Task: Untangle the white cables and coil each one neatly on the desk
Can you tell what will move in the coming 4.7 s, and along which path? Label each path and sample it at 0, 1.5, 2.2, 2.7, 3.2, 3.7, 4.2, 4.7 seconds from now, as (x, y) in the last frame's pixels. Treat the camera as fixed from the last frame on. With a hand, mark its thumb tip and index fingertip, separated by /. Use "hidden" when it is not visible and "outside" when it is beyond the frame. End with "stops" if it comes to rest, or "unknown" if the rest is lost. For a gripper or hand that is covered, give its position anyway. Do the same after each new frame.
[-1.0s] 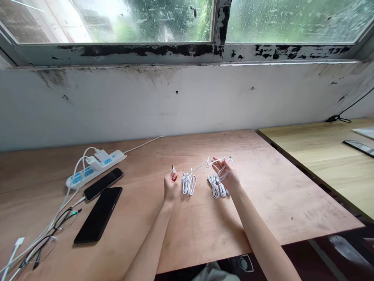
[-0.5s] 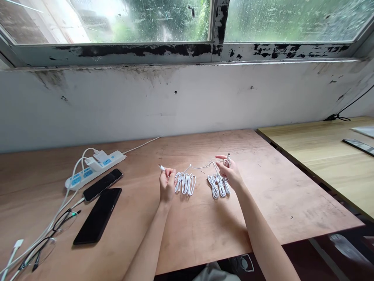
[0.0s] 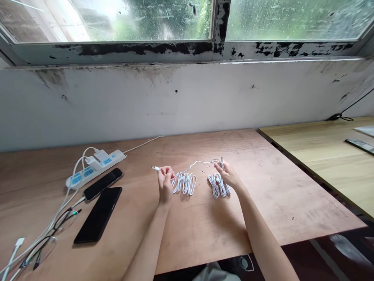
white USB cable: (207, 162) (205, 176) (205, 171) (203, 177) (203, 178) (204, 179) (207, 181) (208, 182)
left hand: (171, 170)/(168, 174) (169, 168)/(171, 166) (195, 177)/(194, 179) (203, 180)/(203, 179) (204, 184)/(201, 176) (202, 185)/(204, 180) (209, 188)/(206, 193) (210, 188)/(208, 194)
right hand: (214, 165)/(215, 170) (207, 182)/(208, 179) (211, 165)/(209, 166) (202, 167)/(198, 170) (205, 167)/(201, 178) (204, 167)/(206, 167) (210, 161)/(210, 172) (216, 160)/(216, 175)

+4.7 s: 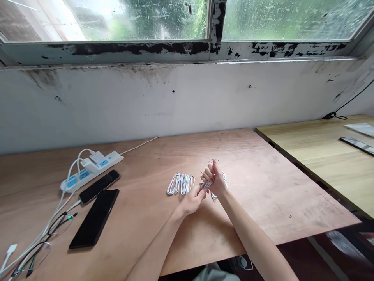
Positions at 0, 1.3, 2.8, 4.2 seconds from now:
white USB cable: (206, 183) (195, 173) (195, 174) (192, 172)
thin twist tie: hidden (210, 164) (197, 179) (196, 180)
left hand: (208, 188)/(206, 194) (198, 180)/(196, 190) (192, 175)/(195, 186) (192, 174)/(193, 184)
right hand: (214, 160)/(214, 175) (212, 163)/(211, 165) (195, 181)/(196, 177) (199, 175)/(199, 180)

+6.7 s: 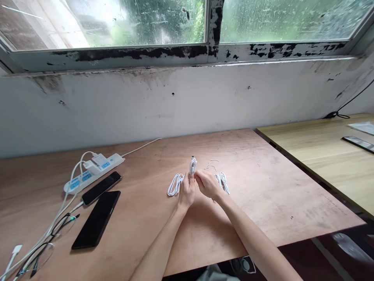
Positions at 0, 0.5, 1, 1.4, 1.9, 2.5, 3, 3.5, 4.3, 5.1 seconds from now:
white USB cable: (193, 169) (194, 169) (194, 169) (200, 172) (196, 171) (200, 171) (196, 169) (199, 171) (199, 172) (202, 183)
right hand: (196, 177)/(198, 183) (196, 175)/(199, 181) (198, 177)/(199, 183) (199, 175)/(202, 181) (199, 178)/(199, 182) (197, 174)/(202, 180) (199, 177)/(199, 183) (200, 176)/(201, 181) (199, 175)/(203, 183) (212, 166)/(211, 175)

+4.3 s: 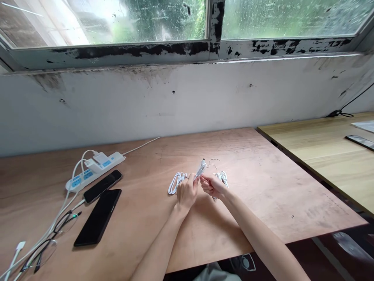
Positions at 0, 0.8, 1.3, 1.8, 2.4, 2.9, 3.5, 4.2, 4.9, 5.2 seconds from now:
white USB cable: (200, 171) (202, 182) (206, 192) stops
white USB cable: (186, 176) (186, 176) (186, 176) (186, 176) (186, 181) (190, 177) (200, 176) (208, 174) (203, 175) (204, 175)
left hand: (197, 178)/(197, 181) (204, 188)/(200, 191) (204, 187)/(201, 191) (193, 190)/(193, 184) (191, 191)/(193, 186) (193, 185)/(195, 180) (201, 188)/(201, 177) (195, 181)/(194, 178) (187, 174)/(186, 173) (183, 171)/(186, 178)
right hand: (200, 174)/(203, 182) (212, 165)/(211, 174) (210, 169)/(212, 176) (219, 162)/(216, 168) (217, 163)/(215, 169) (209, 168)/(207, 173) (199, 177)/(195, 170) (204, 173)/(200, 166) (204, 175)/(202, 170) (212, 165)/(203, 168)

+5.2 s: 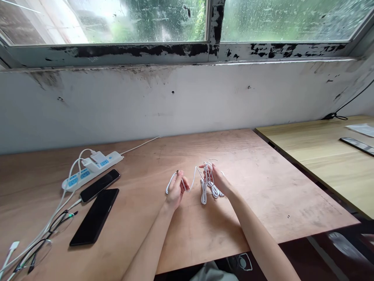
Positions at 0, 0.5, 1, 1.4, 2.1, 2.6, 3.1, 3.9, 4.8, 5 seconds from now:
white USB cable: (201, 173) (199, 176) (194, 172) (192, 170) (203, 157) (204, 161) (205, 162) (191, 174) (189, 165) (187, 165)
left hand: (182, 171)/(184, 177) (190, 172)/(192, 181) (194, 177)/(187, 176) (187, 173)/(179, 175) (158, 167)/(148, 171) (145, 167)/(137, 175) (129, 171)/(125, 180) (183, 181)/(185, 179) (189, 174)/(184, 178) (186, 172)/(182, 177)
right hand: (210, 165)/(201, 168) (202, 172)/(201, 174) (202, 164)/(201, 164) (220, 153)/(218, 158) (251, 150)/(250, 149) (262, 152)/(261, 152) (271, 159)/(272, 158) (218, 157)/(214, 161) (199, 179)/(198, 180) (201, 178)/(198, 179)

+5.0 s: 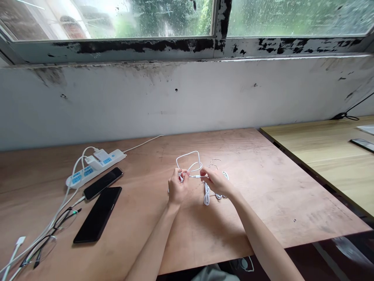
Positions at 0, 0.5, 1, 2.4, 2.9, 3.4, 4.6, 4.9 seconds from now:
white USB cable: (191, 165) (188, 162) (192, 167) (192, 178) (207, 163) (204, 167) (201, 171) (195, 170)
left hand: (189, 172)/(185, 177) (187, 171)/(178, 176) (184, 170)/(178, 176) (149, 167)/(145, 169) (122, 172)/(115, 174) (109, 174)/(110, 177) (199, 179)/(199, 182) (197, 178)/(198, 179)
right hand: (204, 178)/(201, 179) (200, 176)/(200, 178) (199, 180)/(194, 180) (241, 150)/(237, 156) (298, 154)/(290, 154) (299, 158)/(292, 160) (227, 160)/(225, 160) (212, 169)/(211, 174)

